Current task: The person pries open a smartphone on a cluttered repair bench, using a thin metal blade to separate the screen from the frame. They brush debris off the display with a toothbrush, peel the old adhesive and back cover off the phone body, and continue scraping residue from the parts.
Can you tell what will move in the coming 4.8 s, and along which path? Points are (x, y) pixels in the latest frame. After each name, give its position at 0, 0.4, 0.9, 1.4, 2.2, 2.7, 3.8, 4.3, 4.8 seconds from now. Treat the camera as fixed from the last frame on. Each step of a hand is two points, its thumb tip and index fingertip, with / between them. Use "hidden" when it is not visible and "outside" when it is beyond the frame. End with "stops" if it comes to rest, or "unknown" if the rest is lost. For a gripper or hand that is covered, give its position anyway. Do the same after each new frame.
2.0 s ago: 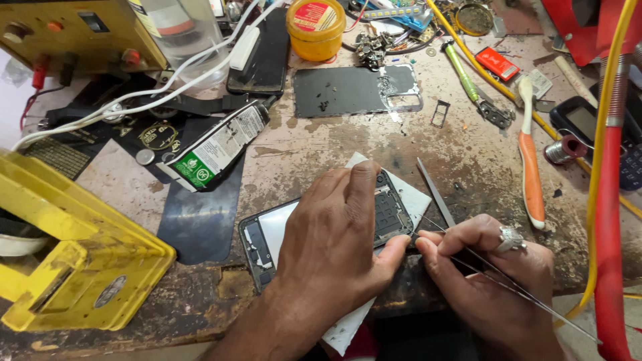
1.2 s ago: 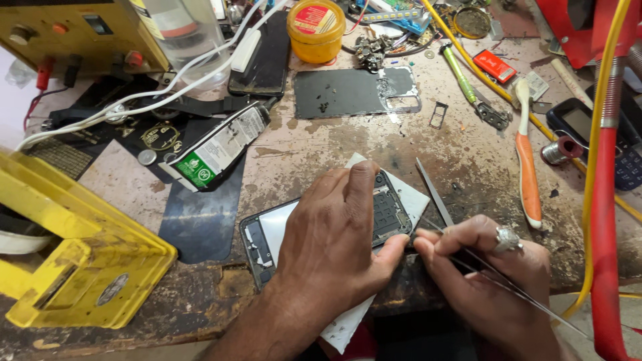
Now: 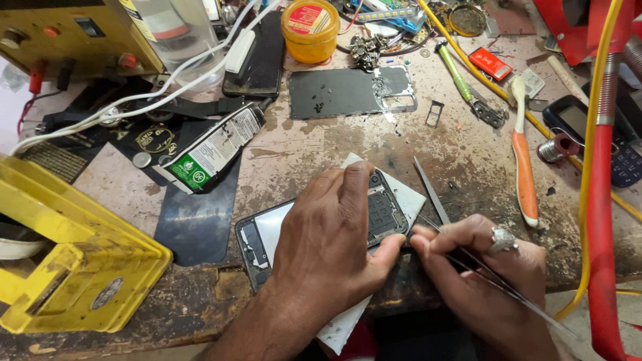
opened smartphone: (322, 229) (323, 228) (323, 226) (357, 246) (368, 255) (367, 254) (355, 248) stops
white foam pad: (351, 255) (351, 255) (350, 254) (364, 254) (371, 263) stops
metal tweezers: (497, 279) (498, 279) (514, 259) (498, 268) (459, 287) (470, 287) (493, 279) (485, 280) (482, 278)
left hand: (396, 243)/(367, 170) (396, 242)/(367, 170) (408, 256)/(368, 160) (400, 264)/(340, 184) (403, 264)/(350, 182) (400, 262)/(352, 180) (389, 264)/(353, 182) (384, 263)/(352, 181) (383, 261)/(353, 179)
right hand: (421, 242)/(436, 245) (418, 242)/(434, 247) (441, 233)/(460, 209) (421, 236)/(431, 223) (410, 234)/(425, 225) (414, 236)/(426, 227) (425, 235)/(436, 230) (417, 232)/(422, 229) (415, 236)/(421, 229)

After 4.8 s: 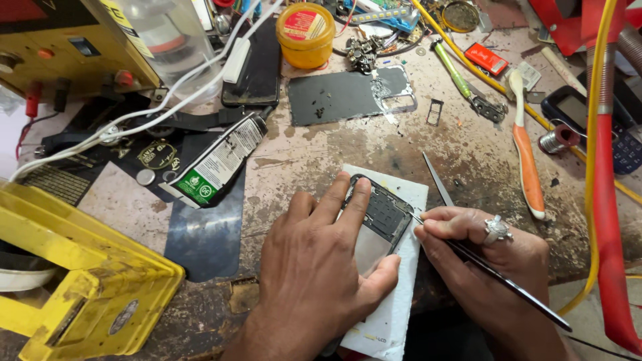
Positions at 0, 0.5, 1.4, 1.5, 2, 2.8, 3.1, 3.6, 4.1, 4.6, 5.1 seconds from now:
opened smartphone: (359, 249) (358, 245) (346, 238) (347, 238) (346, 240) (341, 235) (331, 230) stops
white foam pad: (379, 263) (379, 263) (370, 259) (370, 260) (369, 263) (366, 260) stops
metal tweezers: (492, 272) (490, 266) (495, 275) (488, 262) (494, 257) (493, 262) (496, 263) (495, 266) (491, 269) (483, 260) (472, 225)
left hand: (392, 262)/(356, 181) (390, 256)/(356, 176) (378, 261)/(346, 165) (380, 261)/(346, 162) (382, 258)/(341, 154) (370, 258)/(347, 153) (404, 238)/(358, 163) (403, 244)/(365, 166) (400, 242)/(366, 165) (403, 242)/(368, 166) (405, 241)/(373, 165)
right hand: (422, 234)/(428, 226) (421, 227)/(425, 219) (420, 230)/(427, 222) (419, 231)/(432, 222) (424, 229)/(437, 223) (423, 232)/(433, 225) (425, 232)/(437, 226) (424, 237)/(433, 226) (423, 233)/(436, 230) (413, 225)/(424, 214) (404, 202)/(415, 193)

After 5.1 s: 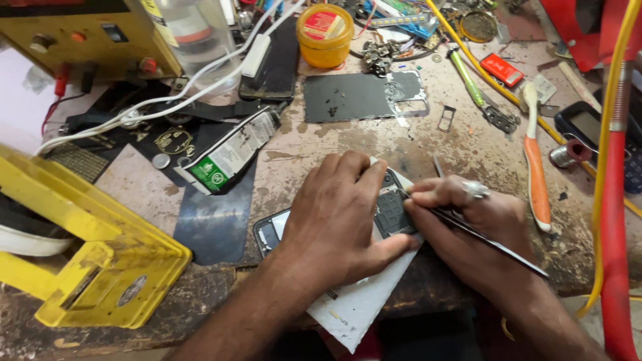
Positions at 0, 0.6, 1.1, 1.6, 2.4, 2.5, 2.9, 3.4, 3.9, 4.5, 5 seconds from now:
metal tweezers: (475, 234) (476, 231) (491, 230) (474, 233) (461, 215) (460, 215) (487, 203) (472, 184) (473, 150) (470, 124) (464, 120)
left hand: (408, 245)/(381, 167) (405, 251)/(400, 188) (409, 249)/(379, 154) (411, 245)/(376, 159) (409, 251)/(370, 175) (416, 248)/(369, 142) (414, 248)/(371, 141) (410, 250)/(380, 162) (416, 252)/(377, 167) stops
right hand: (410, 206)/(421, 198) (412, 206)/(427, 198) (415, 203)/(429, 198) (411, 201)/(418, 191) (403, 189)/(413, 182) (403, 189)/(415, 184) (422, 181)/(424, 173) (414, 186)/(414, 172) (409, 170)/(411, 162) (412, 151)/(430, 136) (412, 152)/(427, 138)

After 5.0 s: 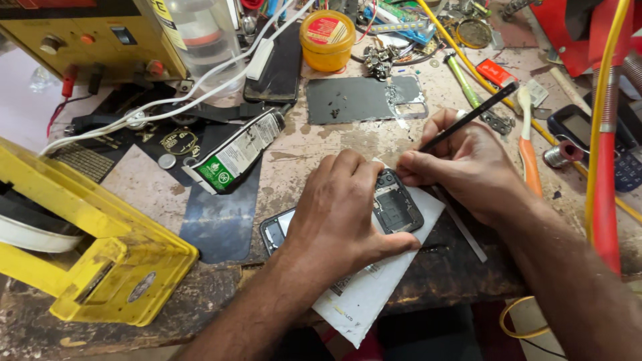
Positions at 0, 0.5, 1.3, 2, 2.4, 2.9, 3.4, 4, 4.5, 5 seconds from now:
opened smartphone: (343, 224) (341, 221) (343, 232) (345, 237) (343, 236) (344, 234) (346, 232) (349, 229) (350, 224) (347, 221)
metal tweezers: (461, 122) (487, 134) (455, 163) (461, 169) stops
orange and white toothbrush: (527, 150) (527, 150) (482, 176) (441, 199) (408, 225) (383, 248) (403, 209) (350, 250) (384, 278) (550, 167)
left hand: (412, 247)/(377, 169) (414, 250)/(375, 163) (340, 283)/(274, 180) (337, 294)/(297, 210) (335, 293)/(296, 211) (346, 286)/(228, 182) (353, 286)/(235, 179) (340, 285)/(228, 185) (340, 292)/(229, 182) (335, 298)/(258, 176)
right hand: (410, 154)/(425, 140) (443, 172)/(448, 156) (468, 194)/(469, 171) (429, 215)/(422, 193) (432, 241)/(417, 217) (388, 261)/(374, 237) (420, 236)/(410, 219) (384, 274)/(366, 251) (420, 294)/(389, 273) (549, 193)/(543, 174)

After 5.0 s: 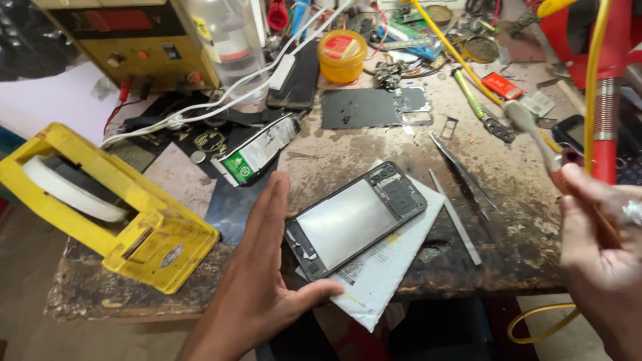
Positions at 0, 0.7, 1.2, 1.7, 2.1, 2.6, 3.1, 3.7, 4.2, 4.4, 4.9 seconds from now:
metal tweezers: (461, 172) (461, 172) (461, 172) (461, 172) (461, 172) (461, 172) (461, 172) (456, 181) (448, 181) (445, 181) (423, 205)
thin flat metal blade: (455, 218) (455, 218) (455, 218) (455, 218) (455, 218) (455, 218) (455, 218) (458, 198) hidden hidden hidden
orange and white toothbrush: (558, 175) (431, 248) (432, 228) (495, 269) (453, 274) (541, 182) (498, 176) stops
left hand: (341, 292)/(275, 173) (366, 265)/(303, 170) (362, 268)/(305, 173) (360, 265)/(307, 172) (352, 268)/(299, 168) (369, 261)/(320, 176) (323, 320)/(304, 306) outside/(357, 293) (384, 271)/(306, 178) (413, 245)/(354, 156) (403, 266)/(368, 139)
right hand: (558, 201)/(552, 183) (460, 253)/(445, 227) (454, 266)/(446, 241) (477, 285)/(453, 247) (468, 289)/(457, 263) (526, 230)/(527, 197) (472, 213)/(481, 199) (481, 221)/(490, 216) (495, 222)/(474, 198) (489, 219)/(484, 178) (481, 227)/(461, 193)

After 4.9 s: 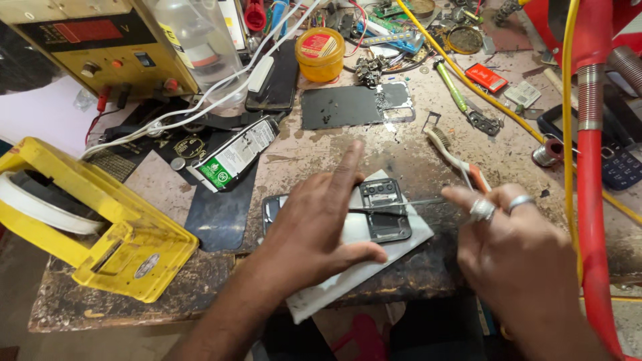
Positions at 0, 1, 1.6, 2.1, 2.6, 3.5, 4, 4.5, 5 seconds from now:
opened smartphone: (338, 217) (343, 221) (342, 256) (372, 228) (579, 206) (377, 226) (395, 223) (400, 227) (406, 238)
white foam pad: (351, 249) (354, 238) (355, 238) (355, 238) (410, 218) (359, 232) stops
metal tweezers: (406, 204) (442, 181) stops
thin flat metal blade: hidden (494, 156) (488, 239) (443, 260) (435, 248) (423, 229) (462, 239) (455, 194) (433, 200)
left hand: (391, 265)/(351, 138) (379, 264)/(337, 180) (378, 240)/(353, 186) (385, 236)/(313, 171) (358, 262)/(340, 206) (312, 231)/(303, 188) (378, 278)/(322, 144) (364, 271)/(320, 149) (357, 265)/(338, 132)
right hand: (471, 222)/(450, 188) (470, 199)/(493, 164) (448, 235)/(458, 222) (424, 284)/(448, 253) (567, 270)/(594, 247) (402, 269)/(414, 227) (432, 218)/(414, 195) (432, 202)/(434, 192) (413, 210)/(417, 200)

